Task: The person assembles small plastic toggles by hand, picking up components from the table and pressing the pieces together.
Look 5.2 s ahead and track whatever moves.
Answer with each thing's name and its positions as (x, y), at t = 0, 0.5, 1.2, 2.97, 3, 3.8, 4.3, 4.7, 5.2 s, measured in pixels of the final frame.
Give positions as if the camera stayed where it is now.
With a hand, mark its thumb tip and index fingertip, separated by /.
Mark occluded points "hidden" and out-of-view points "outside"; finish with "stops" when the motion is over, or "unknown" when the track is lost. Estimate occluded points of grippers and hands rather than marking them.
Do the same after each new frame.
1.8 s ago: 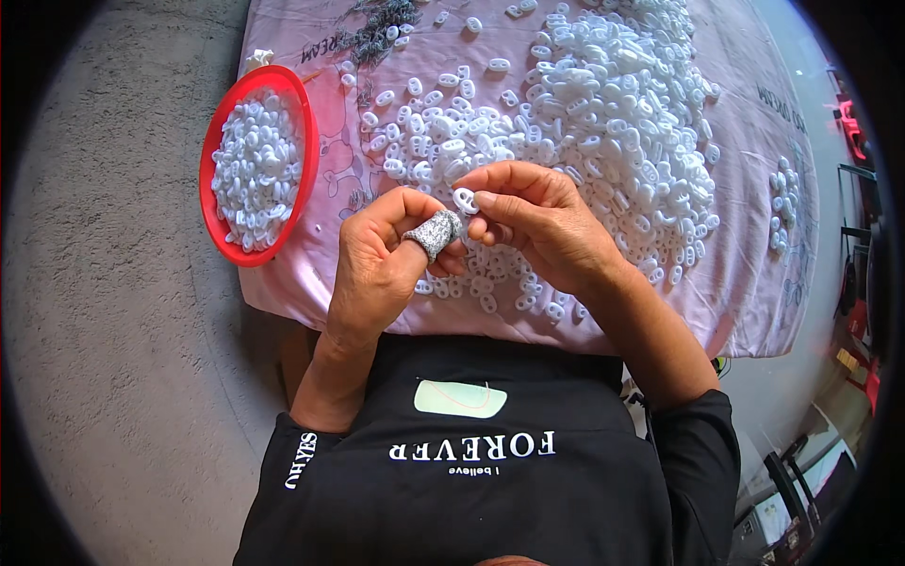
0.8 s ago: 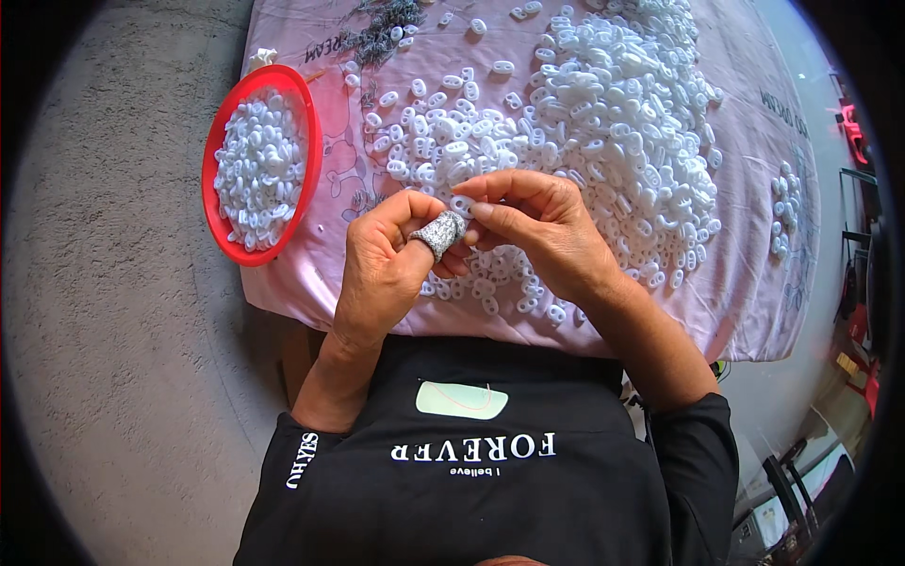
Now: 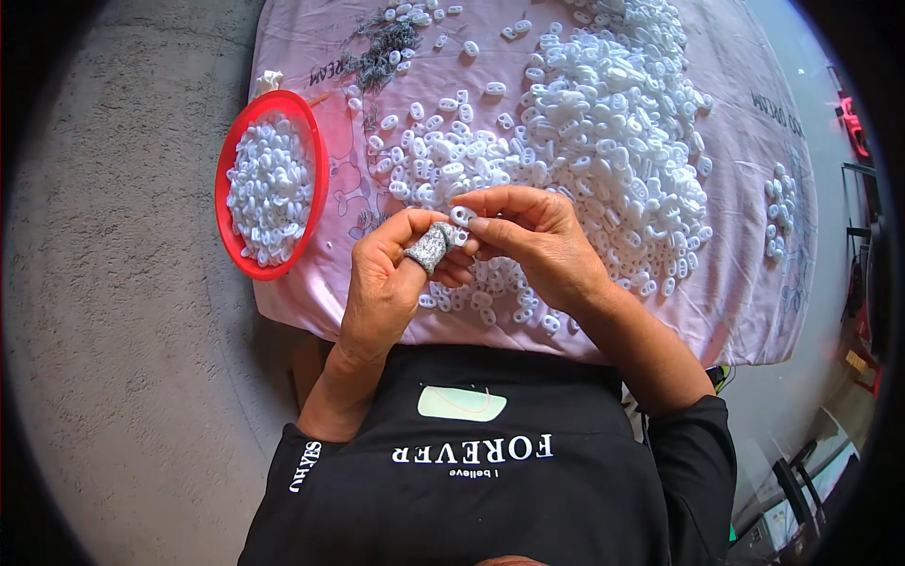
white oval two-hole toggle shell: (462, 216) (461, 216) (460, 218) (457, 245) (457, 245) (454, 251) (455, 255) (451, 259) (446, 258)
left hand: (439, 240)/(456, 228) (443, 245)/(456, 238) (445, 243)/(454, 235) (426, 265)/(454, 228) (426, 265)/(454, 228) (426, 269)/(452, 233) (438, 271)/(458, 232) (423, 273)/(454, 234) (436, 270)/(447, 238)
right hand: (479, 225)/(458, 205) (477, 226)/(459, 205) (476, 228)/(457, 210) (471, 246)/(473, 234) (471, 246)/(473, 234) (468, 251)/(465, 233) (470, 253)/(453, 216) (468, 256)/(448, 234) (467, 252)/(446, 229)

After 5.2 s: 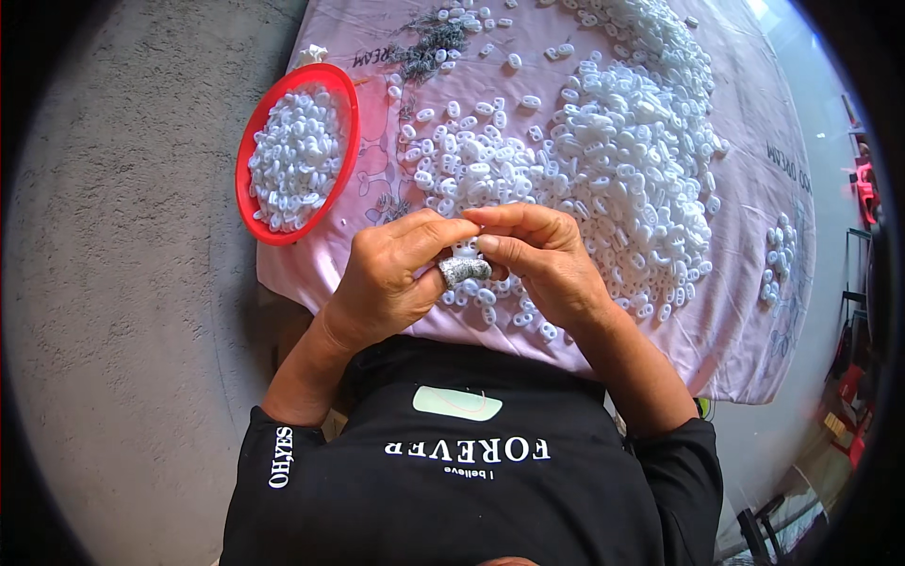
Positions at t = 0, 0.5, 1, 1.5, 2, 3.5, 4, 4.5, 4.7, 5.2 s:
white oval two-hole toggle shell: (467, 248) (300, 158) hidden hidden hidden hidden hidden hidden hidden hidden
left hand: (454, 258)/(472, 227) (303, 176)/(303, 148) (403, 214)/(423, 189) (431, 237)/(458, 214) (460, 239)/(487, 220) (458, 225)/(475, 211) (452, 245)/(476, 215) (360, 239)/(373, 217) (365, 242)/(381, 217) (376, 241)/(394, 220)
right hand: (488, 246)/(471, 221) (516, 208)/(492, 191) (553, 179)/(534, 165) (548, 184)/(534, 172) (541, 190)/(528, 178) (493, 226)/(486, 221) (492, 228)/(487, 230) stops

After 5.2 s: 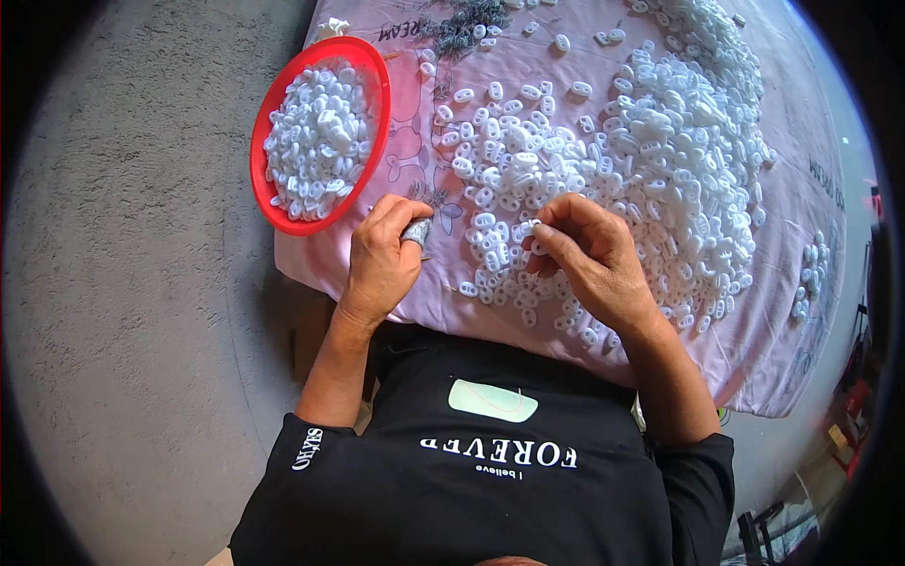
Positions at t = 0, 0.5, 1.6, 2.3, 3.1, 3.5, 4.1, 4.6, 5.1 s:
small white toggle plunger: (529, 226) (527, 231) (512, 250) (508, 253) (505, 253) (504, 252) (505, 252) (509, 242) (515, 227)
left hand: (404, 232)/(424, 210) (417, 227)/(426, 211) (453, 252)/(488, 230) (451, 260)/(489, 231) (453, 256)/(491, 233) (451, 255)/(488, 228) (463, 256)/(497, 235) (468, 250)/(505, 226) (495, 249)/(502, 228)
right hand: (542, 231)/(538, 232) (538, 233)/(535, 235) (522, 253)/(520, 250) (521, 260)/(517, 257) (518, 259)/(517, 253) (517, 258)/(518, 250) (520, 262)/(522, 249) (524, 252)/(522, 245) (526, 234)/(519, 233)

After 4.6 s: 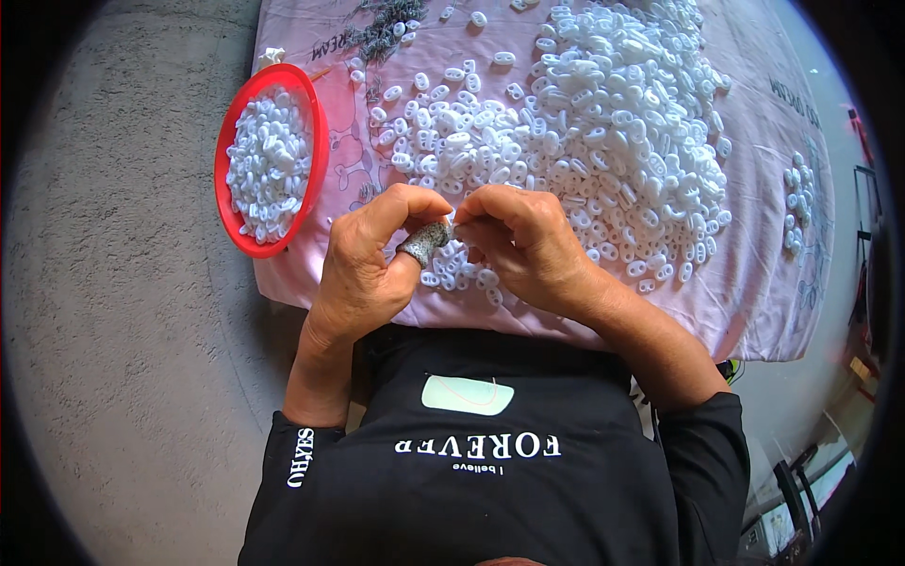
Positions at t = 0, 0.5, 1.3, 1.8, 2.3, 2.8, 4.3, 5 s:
small white toggle plunger: (451, 224) (455, 208) (441, 200) (444, 207) (447, 204) (447, 203) (438, 199) (451, 210)
left hand: (414, 240)/(440, 208) (441, 234)/(443, 211) (423, 212)/(425, 195) (429, 218)/(431, 201) (431, 217)/(434, 200) (432, 218)/(436, 200) (423, 214)/(426, 197) (433, 224)/(438, 206)
right hand: (470, 231)/(466, 224) (465, 212)/(460, 213) (476, 205)/(460, 182) (484, 195)/(462, 180) (480, 201)/(459, 187) (479, 196)/(458, 182) (478, 204)/(461, 184) (480, 201)/(465, 184)

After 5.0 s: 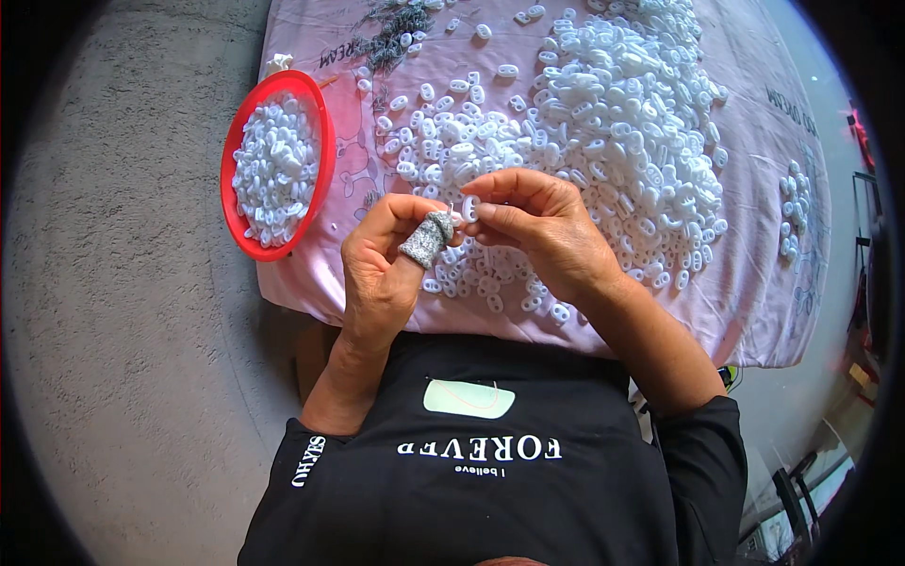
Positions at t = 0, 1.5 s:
left hand: (436, 232)/(442, 214) (446, 233)/(457, 225)

